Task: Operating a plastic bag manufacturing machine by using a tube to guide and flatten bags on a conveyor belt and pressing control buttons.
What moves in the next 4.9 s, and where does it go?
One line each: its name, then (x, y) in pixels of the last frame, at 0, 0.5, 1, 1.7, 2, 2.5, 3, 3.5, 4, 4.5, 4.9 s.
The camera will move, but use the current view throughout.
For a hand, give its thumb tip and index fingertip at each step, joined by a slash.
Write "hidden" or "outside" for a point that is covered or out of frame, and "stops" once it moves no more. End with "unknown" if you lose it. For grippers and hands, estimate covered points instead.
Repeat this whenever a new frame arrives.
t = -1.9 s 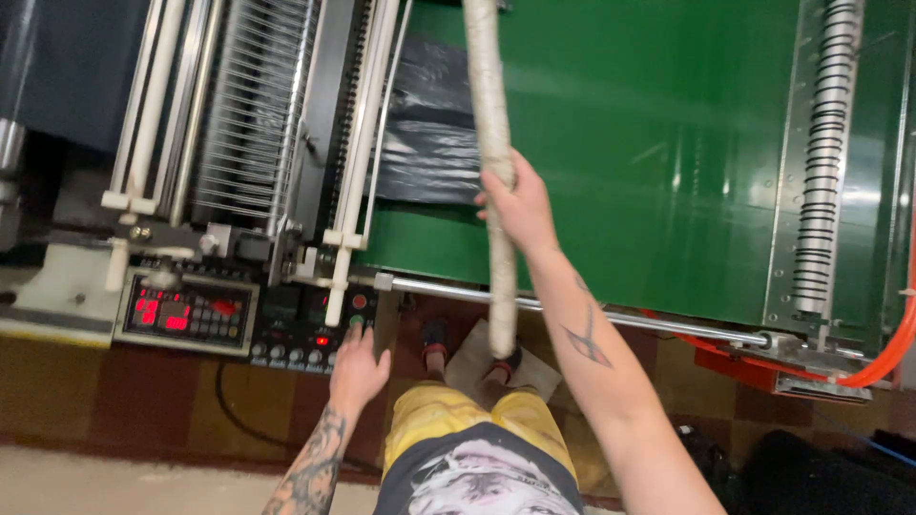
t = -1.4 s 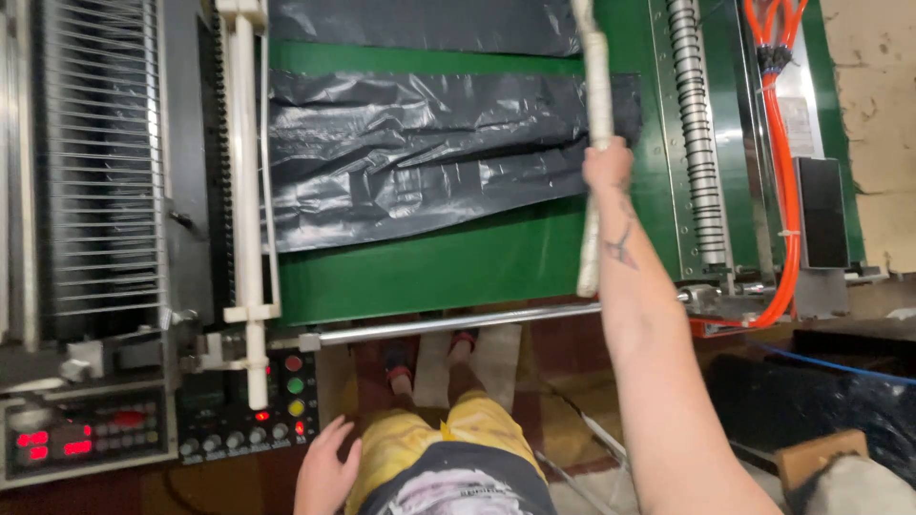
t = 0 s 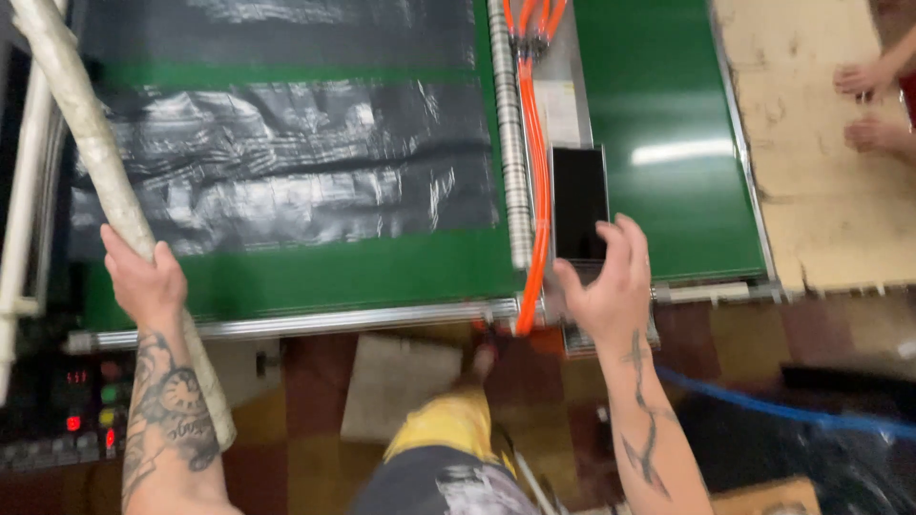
long white wrapped tube: (117, 200) (175, 112) (414, 130) (140, 125) (133, 79) (450, 105) (254, 178) (83, 189) (387, 154) (279, 149) (78, 186)
left hand: (159, 246)/(102, 228) (192, 128)/(160, 110) (425, 119)/(426, 112) (170, 162)/(128, 138) (157, 119)/(119, 83) (459, 93)/(446, 81) (277, 208)/(238, 164) (120, 221)/(59, 190) (382, 161)/(365, 142) (289, 171)/(271, 141) (127, 227)/(62, 197)
right hand: (559, 262)/(600, 228) (552, 264)/(599, 228) (540, 266)/(592, 223) (551, 276)/(600, 227) (557, 273)/(602, 229) (555, 273)/(602, 225) (550, 286)/(597, 252) (392, 338)/(406, 316) (393, 292)/(413, 305) (386, 258)/(402, 239) (385, 232)/(421, 215)

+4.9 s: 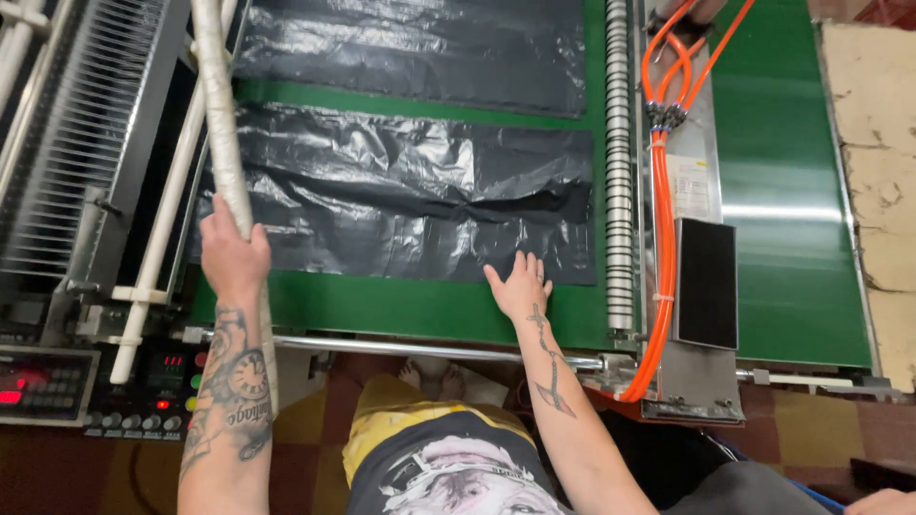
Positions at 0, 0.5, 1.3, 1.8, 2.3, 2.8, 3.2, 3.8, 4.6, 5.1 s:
long white wrapped tube: (232, 189) (373, 141) (360, 114) (230, 118) (506, 151) (380, 198) (203, 188) (438, 157) (339, 120) (239, 123)
left hand: (262, 230)/(218, 197) (391, 171)/(365, 148) (389, 133)/(357, 96) (246, 150)/(209, 110) (518, 156)/(503, 139) (375, 260)/(356, 217) (232, 272)/(193, 246) (447, 170)/(432, 144) (339, 157)/(329, 126) (256, 167)/(222, 128)
right hand: (486, 267)/(519, 254) (499, 269)/(515, 260) (536, 264)/(521, 282) (487, 288)/(505, 271) (498, 277)/(511, 285) (488, 275)/(504, 263) (478, 285)/(502, 269) (695, 337)/(735, 279) (513, 316)/(490, 264) (454, 299)/(447, 269)

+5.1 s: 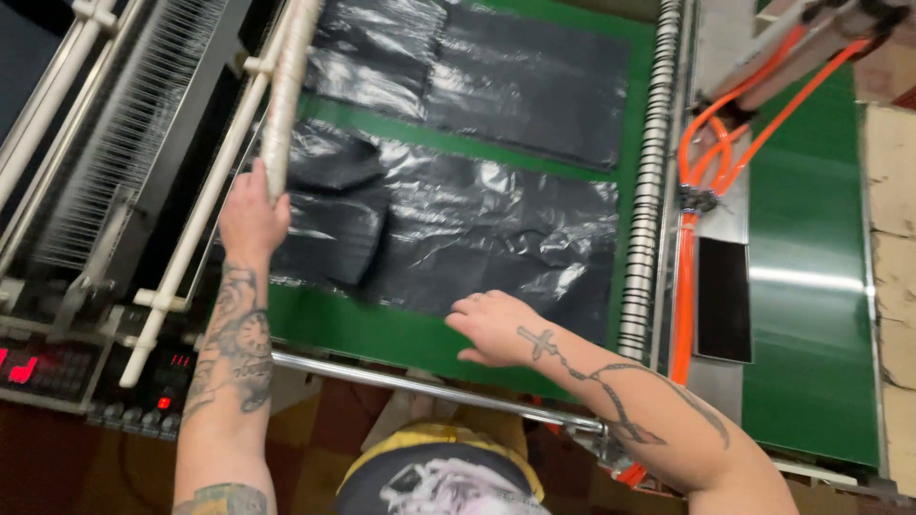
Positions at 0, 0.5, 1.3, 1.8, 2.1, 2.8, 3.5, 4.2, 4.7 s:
long white wrapped tube: (275, 157) (550, 218) (255, 240) (399, 175) (556, 195) (250, 211) (489, 177) (281, 215) (259, 263)
left hand: (286, 199)/(259, 161) (549, 213)/(550, 203) (280, 283)/(245, 261) (406, 190)/(383, 166) (563, 194)/(553, 181) (272, 292)/(240, 268) (493, 196)/(477, 174) (303, 229)/(258, 188) (286, 334)/(252, 311)
right hand: (464, 358)/(461, 326) (499, 390)/(506, 381) (472, 384)/(457, 308) (440, 350)/(440, 311) (522, 302)/(532, 290) (483, 354)/(491, 326) (499, 333)/(503, 328) (478, 362)/(482, 336) (481, 374)/(481, 349)

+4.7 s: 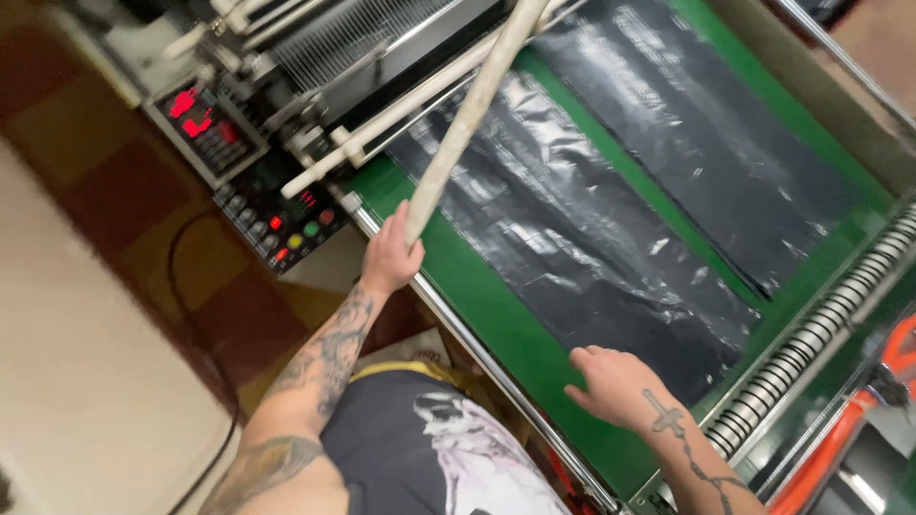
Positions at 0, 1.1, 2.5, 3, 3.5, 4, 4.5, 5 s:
long white wrapped tube: (441, 169) (456, 125) (534, 141) (664, 266) (459, 171) (453, 167) (466, 127) (627, 270)
left hand: (419, 240)/(407, 203) (413, 243)/(400, 203) (523, 182)/(517, 137) (670, 272)/(677, 255) (413, 240)/(414, 202) (416, 240)/(411, 202) (429, 185)/(430, 143) (640, 271)/(649, 252)
right hand: (568, 391)/(577, 370) (567, 384)/(571, 378) (562, 341)/(583, 326) (591, 358)/(603, 361) (615, 330)/(607, 324) (591, 331)/(604, 303) (562, 352)/(583, 323) (583, 355)/(594, 356)

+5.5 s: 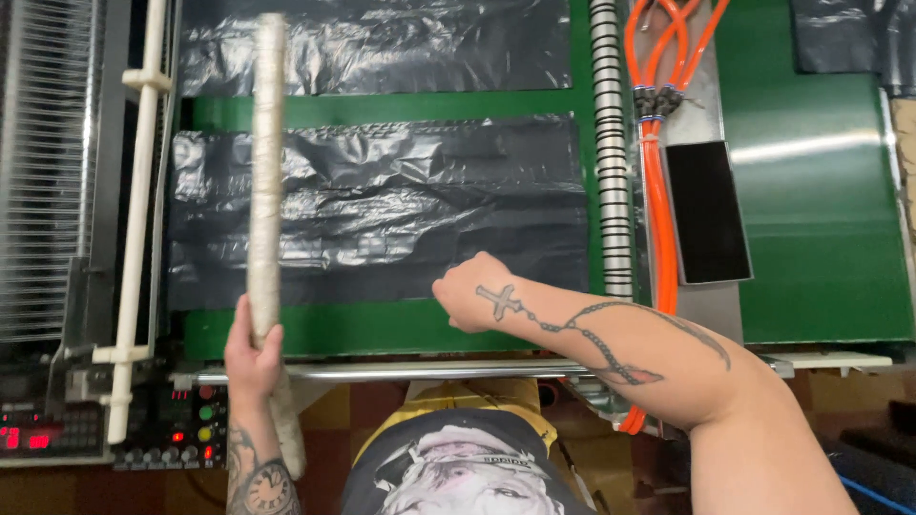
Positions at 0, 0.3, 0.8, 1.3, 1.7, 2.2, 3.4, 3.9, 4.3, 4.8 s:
long white wrapped tube: (265, 243) (197, 249) (283, 169) (443, 187) (207, 277) (154, 228) (190, 287) (187, 180) (498, 137) (330, 238)
left hand: (281, 329)/(246, 298) (246, 329)/(199, 309) (300, 180)/(268, 161) (439, 210)/(435, 175) (260, 358)/(215, 346) (213, 288)/(159, 272) (249, 350)/(201, 341) (230, 229)/(180, 209) (506, 156)/(489, 139) (333, 324)/(307, 293)
right hand: (454, 320)/(462, 302) (457, 323)/(460, 297) (455, 333)/(464, 320) (480, 342)/(491, 337) (463, 333)/(464, 314) (442, 329)/(453, 306) (464, 352)/(465, 327) (456, 330)/(453, 318) (482, 357)/(481, 357) (462, 350)/(457, 324)

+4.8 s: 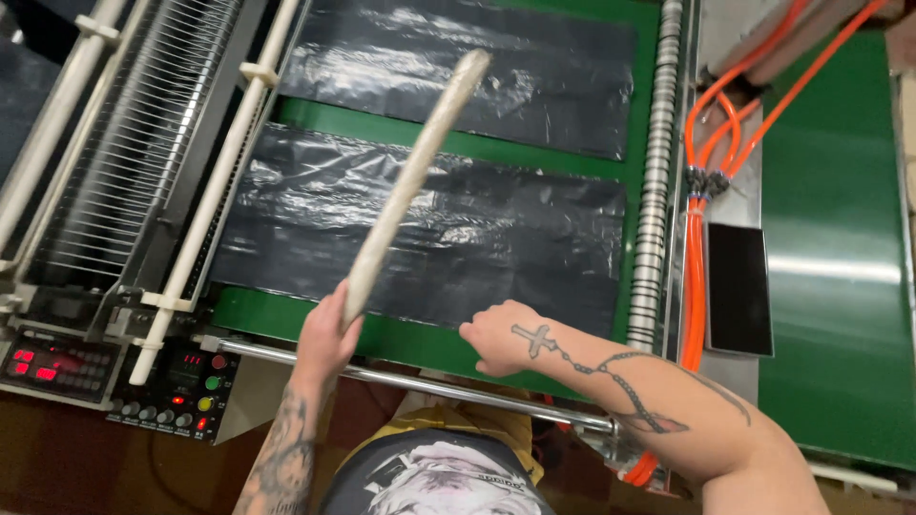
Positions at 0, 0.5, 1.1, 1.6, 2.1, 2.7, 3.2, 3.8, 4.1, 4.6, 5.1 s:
long white wrapped tube: (381, 240) (234, 198) (537, 211) (352, 240) (219, 211) (523, 212) (313, 246) (227, 235) (405, 200) (459, 241) (260, 232)
left hand: (362, 319)/(348, 284) (263, 269)/(229, 244) (542, 219)/(531, 198) (341, 321)/(324, 290) (250, 282)/(216, 259) (525, 221)/(517, 198) (325, 326)/(297, 296) (251, 287)/(217, 261) (418, 211)/(395, 181) (451, 272)/(449, 232) (285, 312)/(255, 289)
right hand: (482, 366)/(480, 342) (483, 363)/(482, 335) (505, 365)/(502, 354) (491, 381)/(483, 351) (479, 373)/(473, 339) (495, 355)/(500, 343) (481, 377)/(481, 356) (473, 372)/(474, 345) (439, 338)/(442, 307) (483, 346)/(494, 327) (476, 372)/(480, 343)

